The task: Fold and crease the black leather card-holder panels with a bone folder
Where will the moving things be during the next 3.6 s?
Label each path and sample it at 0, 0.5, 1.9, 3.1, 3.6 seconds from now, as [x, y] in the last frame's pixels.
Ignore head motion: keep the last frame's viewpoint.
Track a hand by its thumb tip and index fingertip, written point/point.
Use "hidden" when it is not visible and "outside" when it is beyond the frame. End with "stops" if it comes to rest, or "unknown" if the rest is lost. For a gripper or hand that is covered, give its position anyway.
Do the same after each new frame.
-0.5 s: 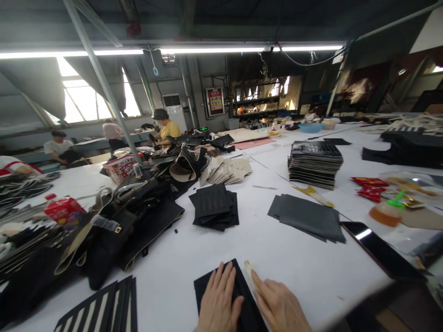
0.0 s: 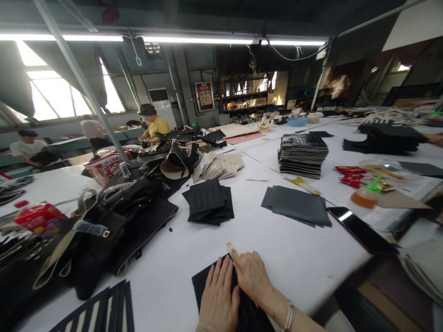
white bone folder: [231, 251] [244, 277] hidden [232, 261] [237, 274]
black leather card-holder panel: [227, 297] [223, 293] [225, 297] [220, 308] [224, 313]
left hand: [236, 287]/[235, 263] [236, 287]/[234, 263] [239, 292]/[243, 271] [233, 292]/[230, 268] [232, 291]/[229, 268]
right hand: [238, 263]/[233, 254] [256, 295]/[246, 282] unknown

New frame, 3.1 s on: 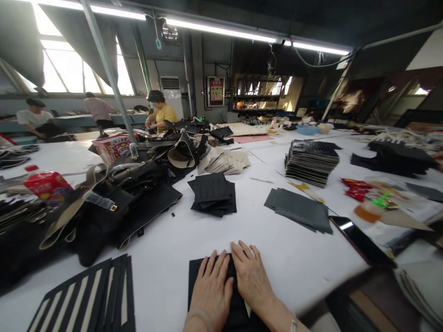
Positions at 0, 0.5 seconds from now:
white bone folder: [233, 251] [237, 264]
right hand: [242, 268]/[229, 251] [246, 284]/[231, 265]

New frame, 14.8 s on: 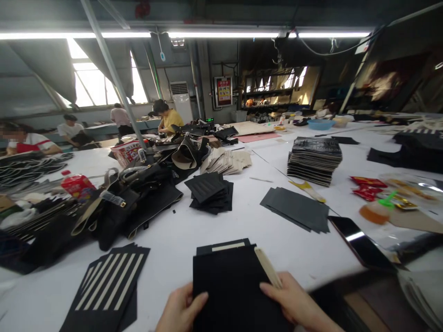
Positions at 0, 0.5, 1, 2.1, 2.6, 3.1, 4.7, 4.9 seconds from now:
white bone folder: [267, 267] [255, 249] [255, 252] [252, 255] [250, 254] [250, 253] outside [236, 330]
black leather panel with tape strips: [230, 288] [230, 270] [231, 271] [229, 273] [229, 262] [230, 266] [227, 273] [227, 272]
right hand: [263, 288]/[268, 295] [254, 265]/[262, 271] [254, 266]/[264, 274] [256, 270]/[261, 273] [258, 271]/[260, 266] [257, 270]/[261, 266] [251, 311]/[238, 295] [246, 308]/[236, 291]

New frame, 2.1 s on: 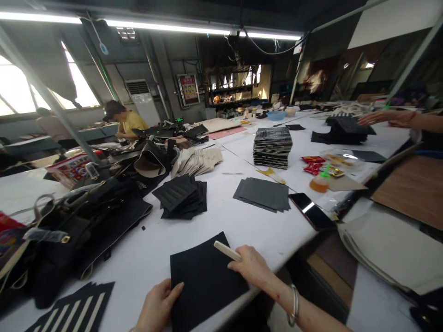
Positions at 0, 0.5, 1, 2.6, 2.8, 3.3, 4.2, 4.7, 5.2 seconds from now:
white bone folder: [227, 251] [226, 251] [225, 250] outside outside [209, 307] [204, 290] [202, 279] [200, 269]
black leather panel with tape strips: [206, 279] [206, 266] [208, 270] [204, 279] [204, 277] [201, 276] [201, 273] [200, 273] [199, 277]
right hand: [232, 265]/[237, 266] [234, 265]/[237, 259] [233, 265]/[237, 259] [230, 309]/[216, 299] [226, 308]/[215, 294] [221, 292]/[212, 278] [216, 275]/[208, 268] [213, 266]/[203, 259] [212, 258]/[201, 252]

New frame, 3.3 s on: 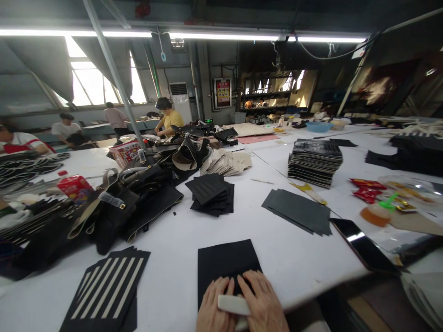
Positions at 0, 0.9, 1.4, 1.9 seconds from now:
white bone folder: [234, 304] [231, 286] [229, 275] [228, 265]
left hand: [232, 300]/[233, 282] [229, 284]/[232, 269] [234, 277]/[234, 261] [226, 267]/[230, 251]
right hand: [247, 295]/[239, 277] [244, 277]/[236, 267] [241, 267]/[232, 257] [239, 258]/[229, 249]

